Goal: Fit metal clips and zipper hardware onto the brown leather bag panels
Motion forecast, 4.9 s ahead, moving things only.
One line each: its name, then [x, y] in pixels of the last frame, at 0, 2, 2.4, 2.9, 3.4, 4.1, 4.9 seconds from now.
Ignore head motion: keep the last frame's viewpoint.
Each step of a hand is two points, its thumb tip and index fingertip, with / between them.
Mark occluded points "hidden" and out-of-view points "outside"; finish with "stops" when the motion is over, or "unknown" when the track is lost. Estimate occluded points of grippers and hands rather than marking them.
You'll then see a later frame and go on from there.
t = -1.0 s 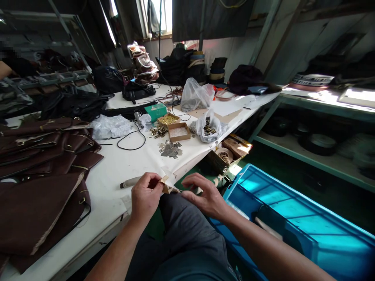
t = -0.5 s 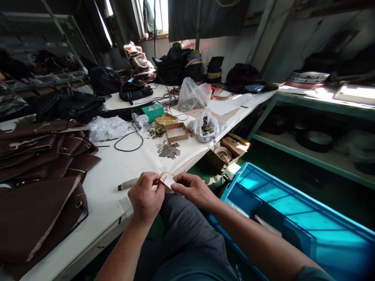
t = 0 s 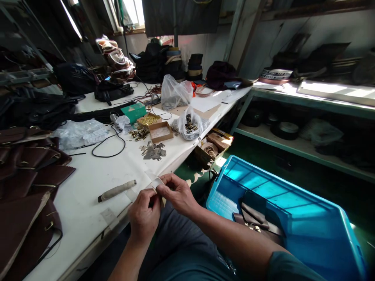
brown leather zipper bag: [18, 230] hidden outside [29, 231] [85, 219] [63, 216] [63, 216]
gold metal clasp: hidden hidden hidden hidden [93, 176] [39, 251] [51, 233]
curly white tape strip: [156, 185] [183, 176] stops
right hand: [157, 186]/[162, 188] [116, 158]/[123, 154] [127, 132]/[125, 131] [124, 131]/[123, 134] [86, 167]/[95, 167] [38, 245]/[56, 225] [51, 245]/[60, 227]

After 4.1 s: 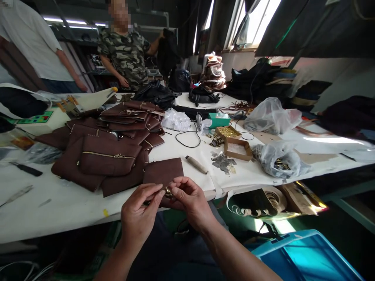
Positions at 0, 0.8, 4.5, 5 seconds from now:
brown leather zipper bag: [164, 176] [164, 176] hidden [165, 184]
gold metal clasp: [168, 192] [170, 184] [179, 183] [175, 181]
left hand: [161, 192]/[162, 187] [167, 183]/[163, 180] unknown
right hand: [174, 189]/[175, 182] [174, 194]/[174, 184] [178, 187]/[181, 186] [174, 182]/[177, 185]

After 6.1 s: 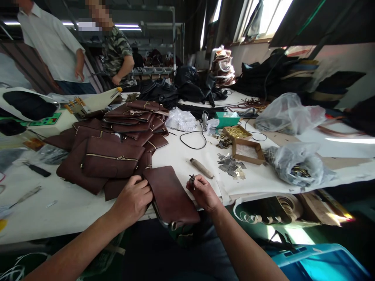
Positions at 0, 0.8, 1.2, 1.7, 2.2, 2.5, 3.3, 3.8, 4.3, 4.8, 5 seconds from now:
brown leather zipper bag: [171, 197] [156, 202] [157, 201] [153, 201] [157, 204] [158, 209] [160, 209] [154, 224] [148, 222] [151, 229] [154, 228]
gold metal clasp: [192, 180] [170, 181] [162, 183] [157, 185] [161, 189] [164, 189] [163, 197] [157, 196] [150, 191] [151, 192] hidden
left hand: [149, 193]/[152, 202] [152, 188]/[160, 178] [150, 187]/[153, 180] [150, 186]/[156, 178] [156, 194]/[164, 183] [158, 196]/[159, 194] [158, 197]/[162, 190] [154, 194]/[156, 191] [148, 198]/[151, 185] stops
right hand: [195, 182]/[196, 183] [167, 185]/[171, 185] [160, 186]/[163, 187] [156, 187]/[159, 189] [160, 191]/[164, 193] [161, 193]/[167, 194] [167, 194]/[167, 182] [158, 188]/[159, 181] [149, 193]/[158, 195] [152, 193]/[157, 201] [151, 192]/[157, 201]

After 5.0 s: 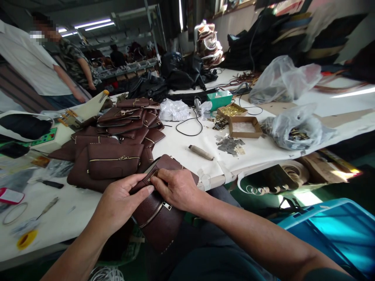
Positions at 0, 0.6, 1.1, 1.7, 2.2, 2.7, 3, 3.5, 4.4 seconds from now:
brown leather zipper bag: [161, 209] [133, 168] [167, 185] [172, 183] [169, 187] [165, 185] stops
small silver backing plate: hidden hidden hidden hidden hidden hidden [230, 149] [219, 145] [187, 192]
left hand: [152, 184]/[151, 175] [135, 185]/[140, 178] [181, 225]/[183, 204] [186, 211]/[189, 197] [186, 208]/[190, 193] [185, 206]/[189, 193] [184, 206]/[188, 193] [184, 208]/[188, 194] [184, 210]/[187, 195]
right hand: [152, 179]/[160, 186] [138, 187]/[148, 179] [182, 191]/[183, 192] [194, 190]/[195, 196] [197, 187]/[199, 193] [229, 151]/[229, 150] [230, 150]/[231, 151] [221, 146]/[221, 144] [188, 190]/[189, 191]

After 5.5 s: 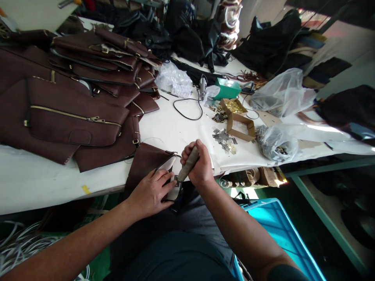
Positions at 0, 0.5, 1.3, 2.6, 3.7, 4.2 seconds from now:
brown leather zipper bag: [149, 168] [149, 167] [149, 169] [197, 217] [186, 194] [184, 192]
hand tool with tape-wrapped handle: [189, 164] [182, 167] [188, 172] [185, 193] [184, 174] [180, 168]
small silver backing plate: [176, 181] [175, 180] [175, 183] hidden [169, 182] [169, 183]
left hand: [172, 199]/[176, 182] [171, 198]/[175, 182] [171, 198]/[174, 180] [183, 215]/[178, 213] [173, 184]/[176, 186] [173, 183]/[176, 186]
right hand: [198, 140]/[192, 148] [180, 150]/[184, 163] [174, 166]/[181, 177] [199, 205]/[189, 197] [178, 160]/[183, 176] [180, 151]/[181, 165]

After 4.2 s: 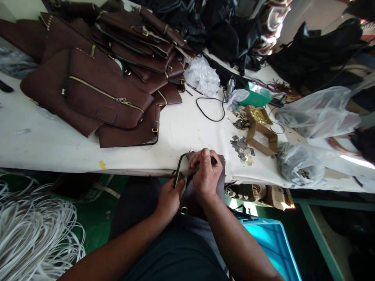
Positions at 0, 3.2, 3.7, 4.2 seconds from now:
brown leather zipper bag: [195, 191] [192, 195] [180, 190] [176, 192]
hand tool with tape-wrapped handle: [197, 166] [227, 127] stops
small silver backing plate: [181, 179] [194, 173] [189, 168] [180, 174]
small piece of translucent tape: hidden [244, 188] [227, 181] [202, 170]
left hand: [186, 179]/[187, 183] [200, 175]/[199, 171] [184, 168]/[189, 165] [186, 174]/[190, 173]
right hand: [206, 149]/[201, 163] [252, 195]/[245, 196] unknown

